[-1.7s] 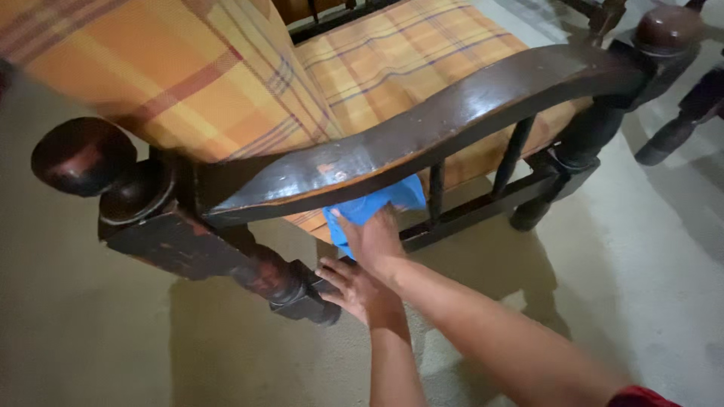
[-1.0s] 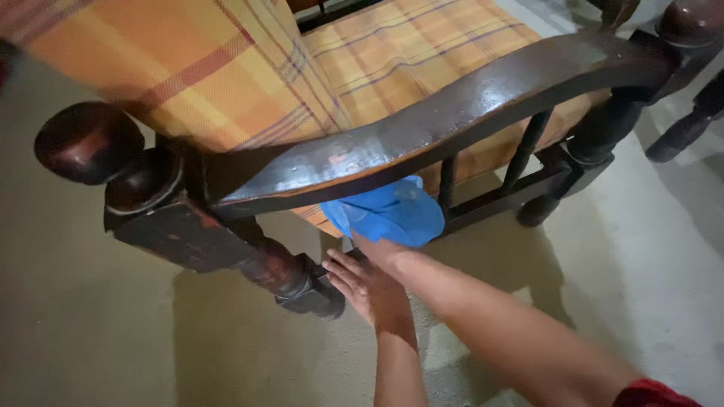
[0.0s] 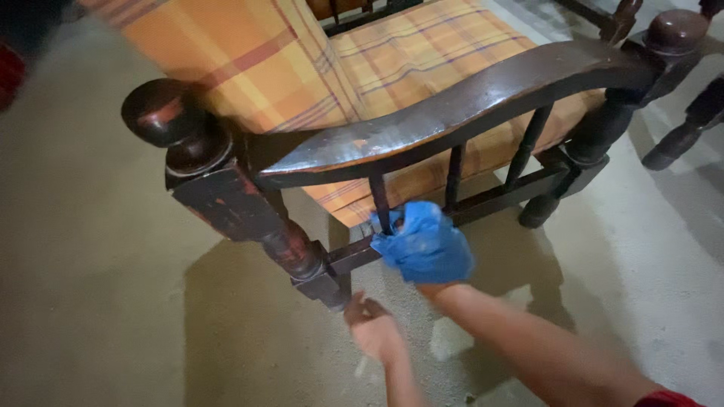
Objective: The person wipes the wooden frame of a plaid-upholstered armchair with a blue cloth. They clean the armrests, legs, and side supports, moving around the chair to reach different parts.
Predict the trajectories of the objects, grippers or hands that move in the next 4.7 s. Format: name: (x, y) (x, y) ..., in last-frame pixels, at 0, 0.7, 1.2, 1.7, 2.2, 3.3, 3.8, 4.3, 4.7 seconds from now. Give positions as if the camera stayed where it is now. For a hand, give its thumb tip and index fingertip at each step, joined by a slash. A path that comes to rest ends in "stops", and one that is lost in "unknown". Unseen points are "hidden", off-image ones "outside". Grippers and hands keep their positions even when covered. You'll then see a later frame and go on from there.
blue cloth: (423, 244) (366, 286) (337, 270) (326, 285) (340, 274) (236, 260) (275, 272) (282, 279) (277, 323)
left hand: (370, 301)/(364, 293) (343, 288)/(353, 281) (307, 294)/(285, 282) (309, 296)/(302, 283) (286, 306)/(293, 292) (266, 286)/(249, 277) (278, 272)/(280, 263) (302, 291)/(291, 290) (291, 300)/(286, 297)
right hand: (377, 239)/(396, 235) (369, 278)/(362, 255) (343, 285)/(331, 270) (333, 313)/(315, 291) (345, 282)/(332, 268) (301, 247)/(299, 202) (253, 246)/(262, 194) (279, 243)/(286, 203) (262, 264)/(254, 208)

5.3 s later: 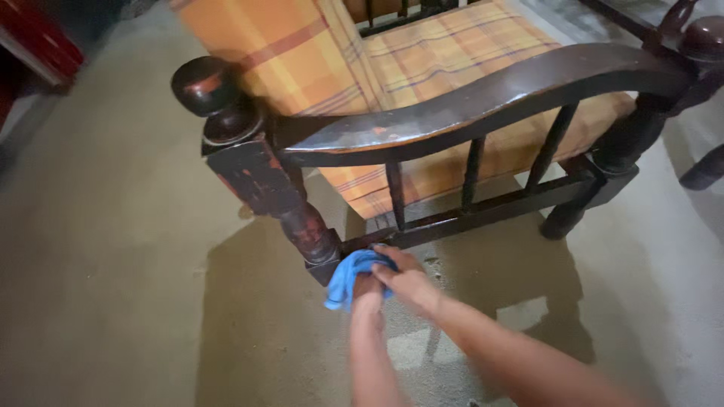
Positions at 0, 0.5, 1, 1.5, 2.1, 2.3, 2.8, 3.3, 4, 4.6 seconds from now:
blue cloth: (355, 275) (340, 262) (319, 209) (299, 249) (300, 240) (275, 201) (330, 175) (290, 161) (293, 175) (344, 181)
left hand: (367, 264)/(370, 264) (293, 272)/(285, 269) (278, 238)/(279, 225) (272, 241)/(281, 220) (257, 255)/(287, 231) (257, 245)/(286, 222) (219, 242)/(254, 228) (218, 169)/(222, 169) (213, 167)/(225, 173) (231, 166)/(210, 174)
right hand: (376, 268)/(375, 252) (352, 244)/(350, 233) (321, 198)/(314, 197) (311, 258)/(299, 232) (309, 261)/(307, 254) (279, 233)/(271, 202) (345, 179)/(332, 128) (297, 190)/(286, 151) (302, 175)/(294, 157) (364, 181)/(357, 147)

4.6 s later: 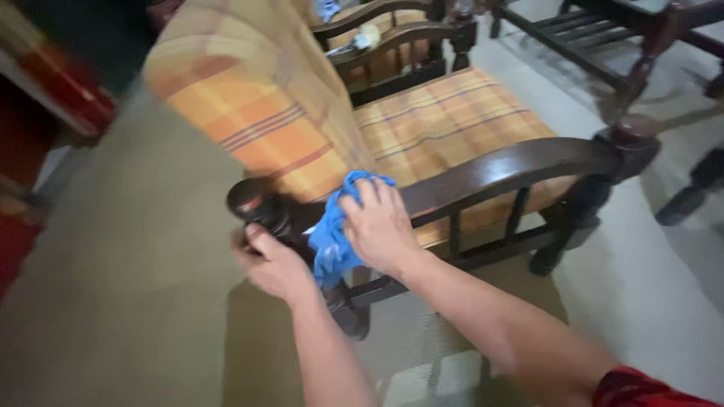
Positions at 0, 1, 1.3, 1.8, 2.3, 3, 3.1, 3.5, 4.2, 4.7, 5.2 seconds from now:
blue cloth: (337, 230) (532, 165) (547, 173) (547, 162) (649, 124) (591, 147) (592, 145) (620, 150) (613, 163) (531, 209) (574, 203)
left hand: (248, 227)/(231, 233) (466, 149)/(425, 151) (457, 152)/(431, 160) (455, 152)/(431, 162) (455, 151)/(431, 167) (449, 153)/(431, 168) (450, 153)/(431, 169) (447, 154)/(428, 168) (443, 156)/(426, 174) (448, 155)/(432, 169) (445, 153)/(433, 169)
right hand: (353, 228)/(345, 202) (546, 148)/(544, 133) (583, 173)/(572, 147) (565, 132)/(559, 138) (637, 132)/(639, 114) (593, 122)/(582, 132) (611, 120)/(595, 130) (622, 165)/(638, 150) (598, 182)/(623, 163) (549, 206)/(548, 199) (598, 201)/(592, 189)

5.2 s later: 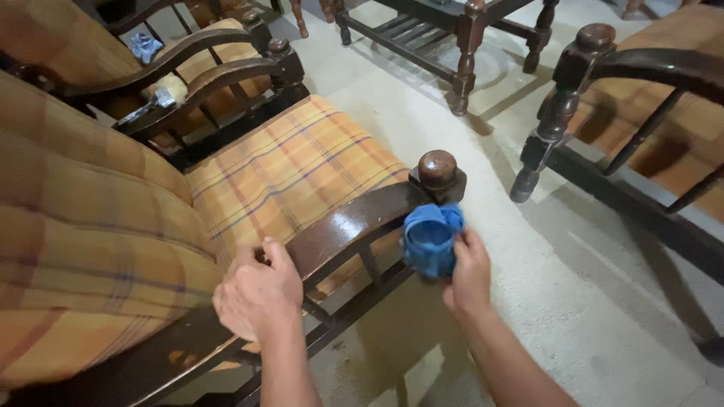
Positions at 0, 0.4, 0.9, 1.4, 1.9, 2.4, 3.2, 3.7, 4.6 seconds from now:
blue cloth: (432, 239) (457, 181) (479, 207) (456, 217) (442, 236) (442, 239) (419, 250) (449, 232) (453, 257)
left hand: (265, 242)/(263, 257) (268, 246)/(262, 265) (272, 248)/(265, 261) (272, 246)/(263, 261) (271, 245)/(265, 262) (271, 245)/(265, 260) (266, 230)/(257, 232) (447, 189)/(394, 179) (443, 188)/(397, 184)
right hand: (452, 233)/(445, 220) (464, 160)/(458, 156) (457, 185)/(441, 174) (425, 234)/(449, 209) (421, 239)/(444, 213) (433, 216)/(438, 202) (424, 267)/(418, 251) (418, 274)/(412, 248) (454, 276)/(447, 263)

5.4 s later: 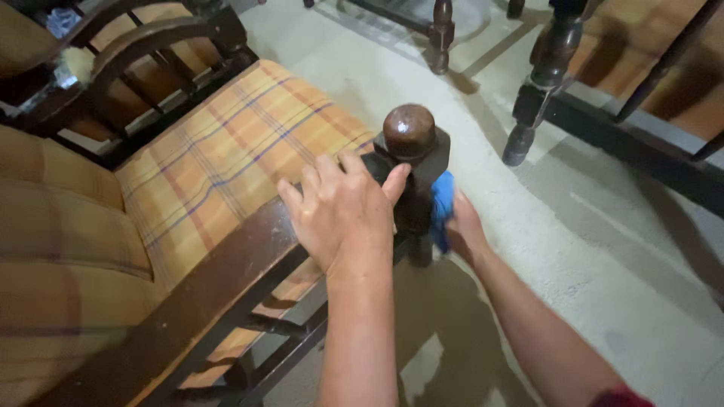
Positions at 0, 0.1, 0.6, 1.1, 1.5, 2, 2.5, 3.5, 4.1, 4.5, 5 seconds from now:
blue cloth: (442, 209) (448, 224) (445, 238) (406, 247) (400, 256) (433, 224) (438, 248) (434, 270) (390, 258) (343, 245) (331, 250)
left hand: (405, 169)/(349, 170) (407, 168)/(349, 171) (409, 167)/(352, 168) (407, 164)/(351, 165) (406, 166)/(351, 169) (409, 162)/(351, 167) (415, 159)/(357, 163) (420, 159)/(358, 161) (409, 171)/(358, 161) (272, 316)/(246, 316) (271, 317)/(256, 311)
right hand: (447, 205)/(434, 187) (452, 208)/(439, 191) (439, 256)/(441, 247) (382, 254)/(391, 237) (404, 257)/(411, 245) (437, 197)/(430, 194) (426, 202)/(409, 200) (426, 246)/(413, 246) (380, 274)/(389, 257) (342, 268)/(349, 238) (331, 254)/(347, 222)

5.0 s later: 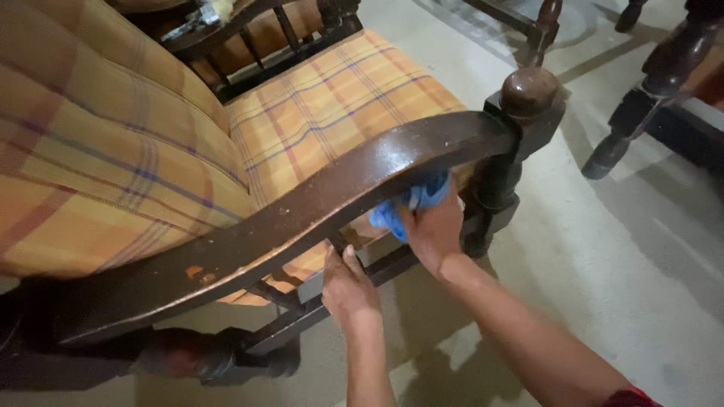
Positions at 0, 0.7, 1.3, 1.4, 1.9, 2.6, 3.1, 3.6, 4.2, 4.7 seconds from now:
blue cloth: (407, 203) (412, 189) (451, 123) (413, 124) (271, 238) (148, 325) (418, 157) (223, 284) (129, 332) (437, 172)
left hand: (347, 248)/(332, 243) (347, 252)/(334, 240) (343, 255)/(333, 244) (342, 259)/(335, 249) (304, 272)/(315, 248) (336, 276)/(331, 264) (329, 279)/(327, 269) (166, 378)/(164, 367) (22, 405)/outside (374, 175)/(352, 160)
right hand: (407, 206)/(426, 181) (401, 190)/(412, 189) (446, 146)/(472, 104) (409, 142)/(415, 115) (296, 268)/(298, 197) (149, 380)/(152, 329) (428, 166)/(439, 155) (219, 324)/(228, 278) (142, 373)/(117, 331) (426, 189)/(428, 158)

